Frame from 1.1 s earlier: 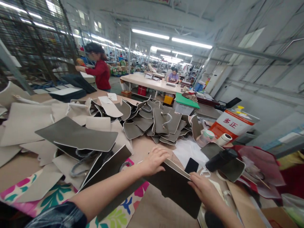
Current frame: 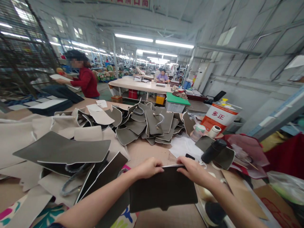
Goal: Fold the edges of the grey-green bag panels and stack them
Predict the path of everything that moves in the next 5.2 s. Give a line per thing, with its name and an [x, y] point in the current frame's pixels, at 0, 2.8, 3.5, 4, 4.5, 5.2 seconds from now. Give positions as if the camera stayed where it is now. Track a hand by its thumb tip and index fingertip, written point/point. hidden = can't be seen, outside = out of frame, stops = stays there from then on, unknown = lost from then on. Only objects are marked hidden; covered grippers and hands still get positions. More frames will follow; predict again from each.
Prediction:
grey-green bag panel: [163, 189] [64, 145] stops
grey-green bag panel: [223, 157] [232, 123] [158, 172] [159, 189] [159, 200] [162, 208]
left hand: [164, 171]/[163, 173] [134, 147]/[133, 144] [146, 173]/[143, 169] [146, 187]/[143, 175] [159, 186]/[166, 182] [158, 192]/[159, 196]
right hand: [179, 168]/[177, 164] [247, 126]/[247, 125] [175, 159]/[170, 159] [168, 171]/[169, 175] [161, 184]/[163, 186] [161, 189]/[158, 191]

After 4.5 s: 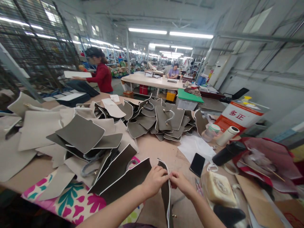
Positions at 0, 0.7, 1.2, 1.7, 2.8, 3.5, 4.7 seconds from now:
grey-green bag panel: [165, 193] [168, 201] [169, 201] [171, 201] [175, 185] [173, 189] [171, 185]
left hand: [167, 180]/[174, 178] [165, 186]/[166, 189] [166, 184]/[168, 186] [166, 186]/[167, 189] [156, 169]/[159, 169] [165, 176]/[165, 180] [173, 167]/[173, 169]
right hand: [169, 178]/[170, 181] [168, 183]/[165, 185] [171, 182]/[170, 185] [176, 178]/[175, 182] [190, 172]/[190, 173] [185, 164]/[187, 166] [184, 164]/[181, 163]

